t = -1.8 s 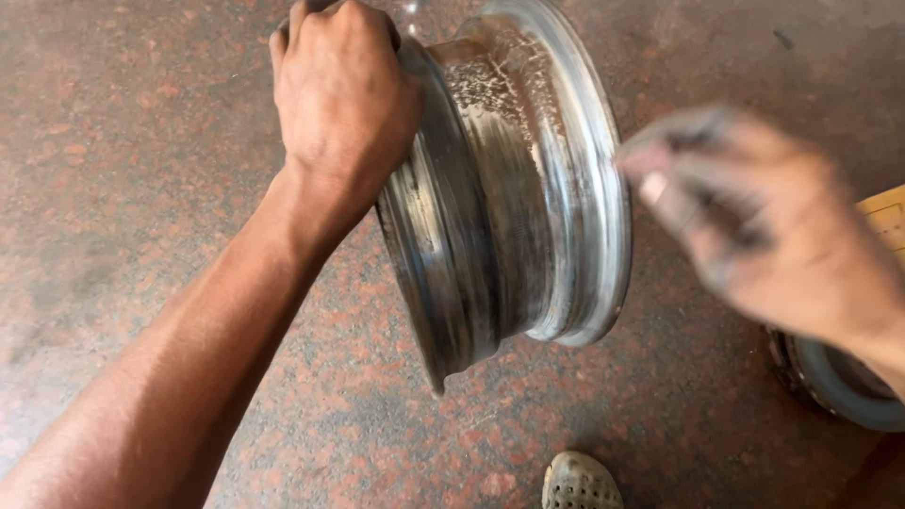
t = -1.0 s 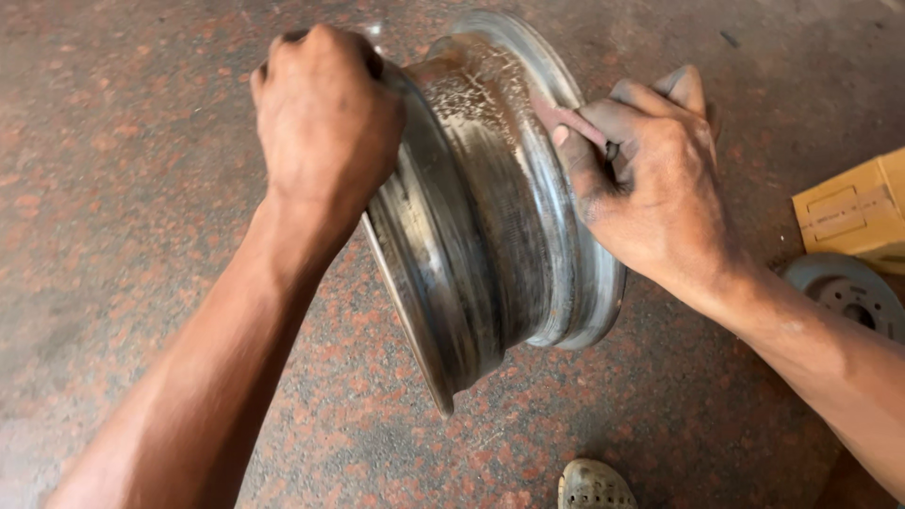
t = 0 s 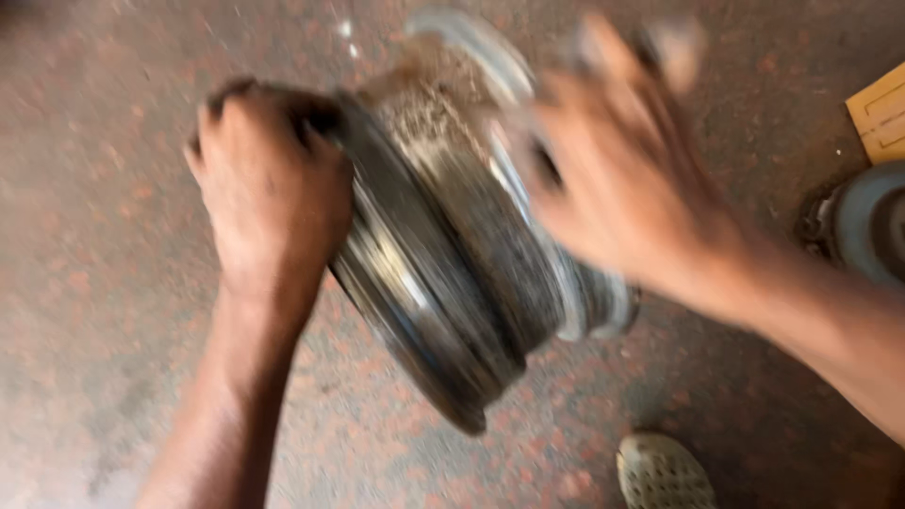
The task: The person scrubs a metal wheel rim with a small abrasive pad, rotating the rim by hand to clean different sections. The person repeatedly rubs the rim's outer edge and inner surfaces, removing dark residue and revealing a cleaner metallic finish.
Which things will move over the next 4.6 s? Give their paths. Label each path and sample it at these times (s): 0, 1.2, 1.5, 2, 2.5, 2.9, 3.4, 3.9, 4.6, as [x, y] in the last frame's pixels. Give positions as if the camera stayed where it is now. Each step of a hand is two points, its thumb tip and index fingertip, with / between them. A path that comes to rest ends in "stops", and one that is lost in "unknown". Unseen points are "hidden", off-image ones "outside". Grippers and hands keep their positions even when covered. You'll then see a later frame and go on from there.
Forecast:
metal wheel rim: [474, 226] [530, 218] [566, 198] [557, 171] [564, 162] [562, 166] [559, 166] [570, 160] [564, 160]
small reddish abrasive pad: [498, 124] [644, 37] [539, 109] [527, 170] [523, 240] [522, 133] [539, 198] [546, 208] [545, 142]
left hand: [299, 122]/[335, 113] [381, 171]/[352, 121] [448, 193]/[405, 117] [426, 89]/[417, 33] [412, 83]/[422, 50] [427, 99]/[409, 49] [431, 110]/[403, 47] [413, 80]/[399, 31] [416, 90]/[402, 53]
right hand: [516, 136]/[516, 121] [640, 39]/[630, 49] [569, 88]/[544, 108] [513, 156]/[508, 155] [507, 191]/[508, 190] [496, 142]/[501, 151] [501, 163]/[511, 173] [505, 175]/[519, 183] [529, 160]/[533, 160]

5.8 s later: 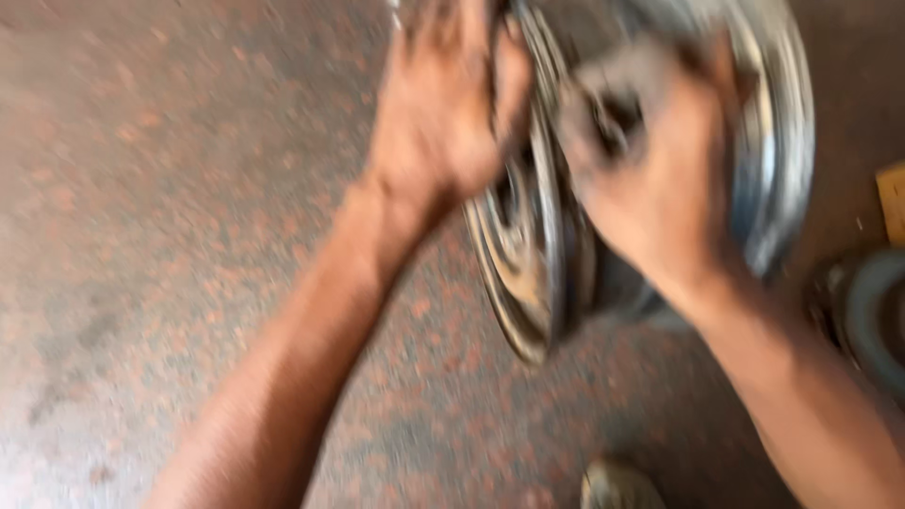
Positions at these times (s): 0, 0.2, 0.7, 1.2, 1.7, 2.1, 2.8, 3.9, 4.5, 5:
metal wheel rim: [633, 156] [642, 152] [631, 157] [647, 162] [627, 134] [641, 132] [634, 124] [630, 140] [624, 143] [635, 145]
small reddish abrasive pad: [601, 116] [607, 157] [591, 191] [604, 203] [594, 157] [613, 190] [587, 76] [613, 112] [604, 99] [605, 75]
left hand: [512, 48]/outside [513, 55]/[500, 8] [506, 32]/outside [505, 50]/outside [488, 34]/outside outside [508, 32]/outside [499, 26]/outside [500, 46]/outside [517, 58]/outside
right hand: [580, 134]/[592, 132] [578, 151]/[590, 146] [559, 160]/[574, 162] [565, 158]/[582, 151] [573, 133]/[583, 146] [571, 166]/[591, 177] [582, 111]/[582, 90] [573, 82]/[580, 87] [567, 110]/[568, 98] [571, 102]/[577, 99]

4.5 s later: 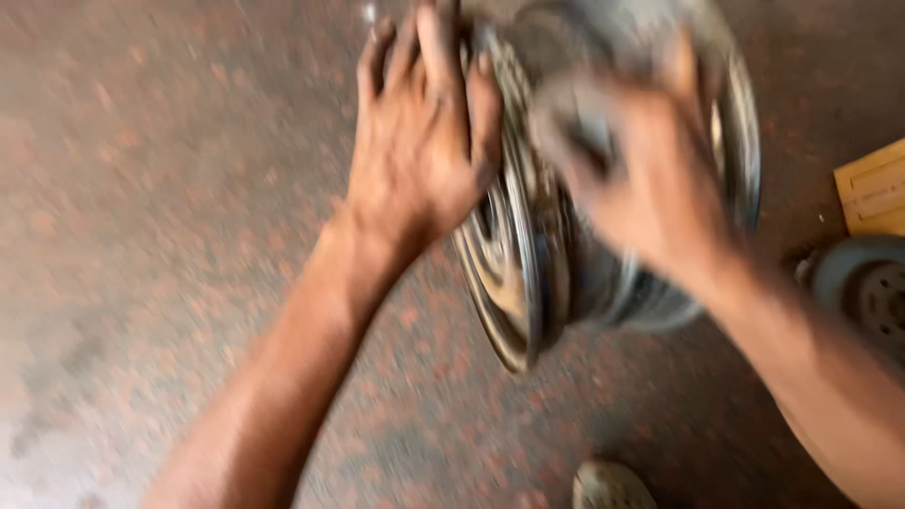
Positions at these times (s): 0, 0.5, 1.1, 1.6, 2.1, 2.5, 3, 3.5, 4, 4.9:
metal wheel rim: [602, 170] [612, 172] [602, 165] [601, 180] [598, 163] [595, 150] [595, 150] [603, 166] [598, 151] [603, 166]
small reddish abrasive pad: [583, 130] [582, 109] [575, 115] [587, 269] [580, 179] [581, 229] [579, 152] [587, 230] [574, 118] [572, 107]
left hand: [486, 82]/[463, 24] [502, 94]/[466, 2] [495, 96]/[474, 27] [493, 49]/outside unknown
right hand: [549, 140]/[550, 129] [552, 133]/[558, 130] [554, 159]/[555, 162] [551, 209]/[558, 207] [558, 181]/[570, 184] [544, 170]/[557, 176] [556, 162]/[564, 177] [553, 181]/[560, 183] [555, 145]/[556, 142] [545, 119]/[550, 121]

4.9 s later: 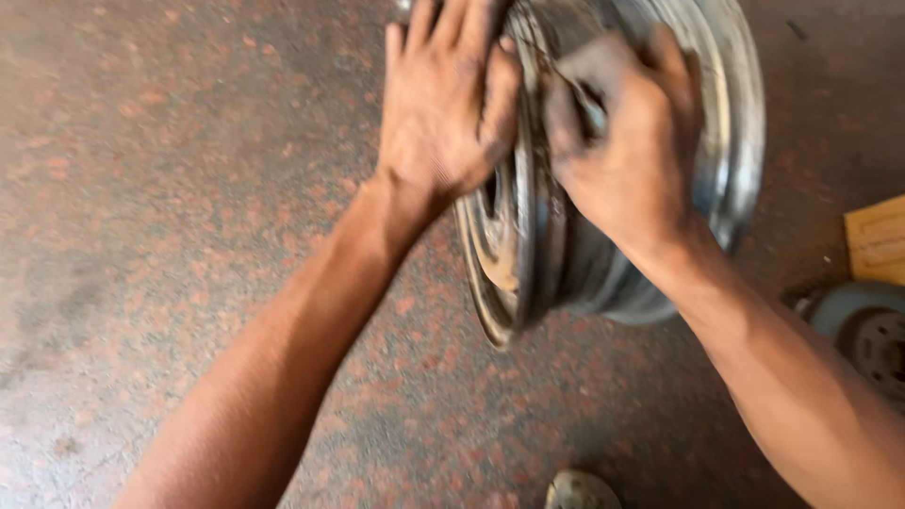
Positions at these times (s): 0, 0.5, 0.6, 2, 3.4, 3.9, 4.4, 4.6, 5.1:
metal wheel rim: [608, 158] [603, 179] [601, 175] [606, 161] [633, 160] [623, 145] [612, 143] [616, 137] [604, 135]
small reddish abrasive pad: [583, 99] [569, 218] [571, 115] [593, 194] [581, 192] [569, 212] [566, 149] [589, 212] [575, 173]
left hand: [501, 66]/outside [505, 94]/[482, 11] [506, 107]/[485, 27] [509, 60]/outside [521, 10]/[493, 9] outside outside outside outside
right hand: [556, 110]/[561, 111] [546, 165]/[553, 155] [544, 132]/[550, 126] [565, 175]/[575, 176] [573, 223]/[571, 189] [569, 222]/[570, 183] [565, 208]/[576, 152] [582, 220]/[584, 197] [553, 155]/[577, 162]

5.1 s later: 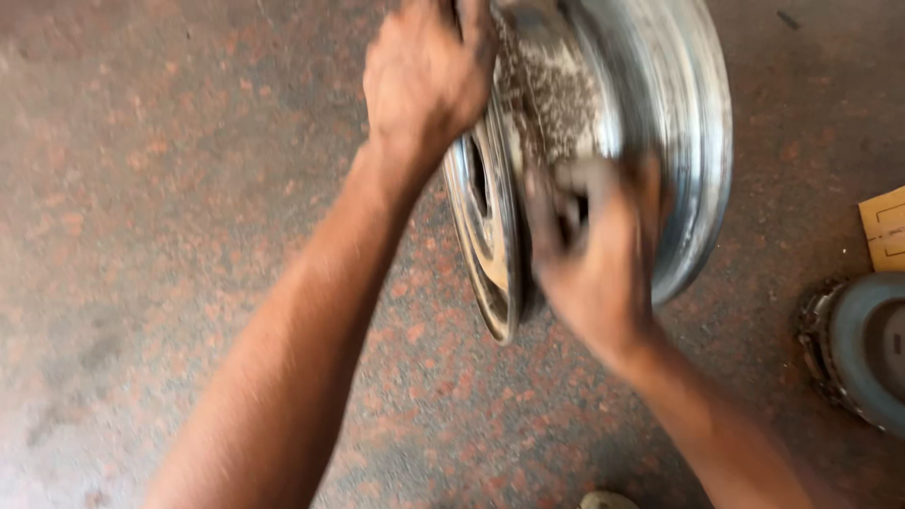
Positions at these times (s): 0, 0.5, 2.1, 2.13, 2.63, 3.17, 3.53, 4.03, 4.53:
metal wheel rim: [585, 148] [582, 160] [576, 169] [576, 169] [574, 174] [576, 166] [580, 168] [575, 165] [568, 165]
small reddish abrasive pad: [554, 187] [541, 137] [543, 148] [542, 177] [539, 107] [552, 104] [530, 82] [577, 194] [563, 155]
left hand: outside/[459, 19] [466, 24]/[458, 25] unknown
right hand: [531, 171]/[554, 175] [530, 157]/[551, 167] [518, 150]/[547, 163] [518, 156]/[548, 171] [527, 142]/[543, 138] [530, 128]/[535, 112] [527, 119]/[546, 99] [556, 170]/[581, 179] [550, 172]/[563, 182]

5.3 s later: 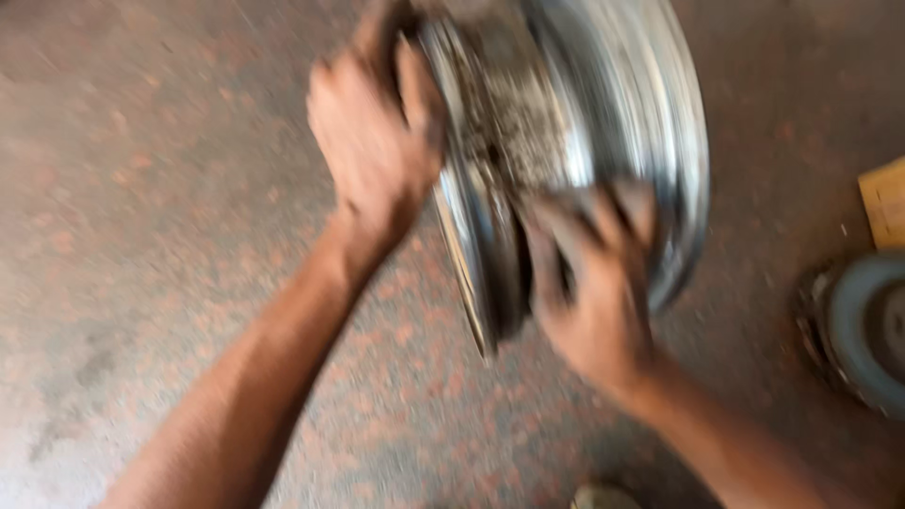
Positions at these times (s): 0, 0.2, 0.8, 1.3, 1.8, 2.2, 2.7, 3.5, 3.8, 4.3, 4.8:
metal wheel rim: [560, 158] [561, 168] [565, 171] [559, 166] [562, 161] [541, 164] stops
small reddish abrasive pad: [526, 206] [526, 248] [518, 247] [505, 200] [495, 185] [503, 227] [485, 179] [498, 217] [491, 203] [506, 220] [483, 177]
left hand: [398, 44]/[412, 16] [393, 28]/outside [395, 53]/[405, 5] [403, 48]/outside [396, 62]/[406, 4] [380, 42]/outside [389, 54]/[395, 7] [390, 54]/[397, 14] [394, 64]/[399, 24] [399, 58]/[405, 19] [396, 72]/[402, 21]
right hand: [529, 232]/[523, 200] [527, 250]/[517, 209] [524, 254]/[515, 203] [516, 240]/[509, 201] [508, 213]/[506, 186] [502, 250]/[499, 216] [503, 214]/[498, 186] [503, 225]/[492, 195] [506, 218]/[493, 187] [525, 239]/[507, 204] [505, 215]/[498, 190]

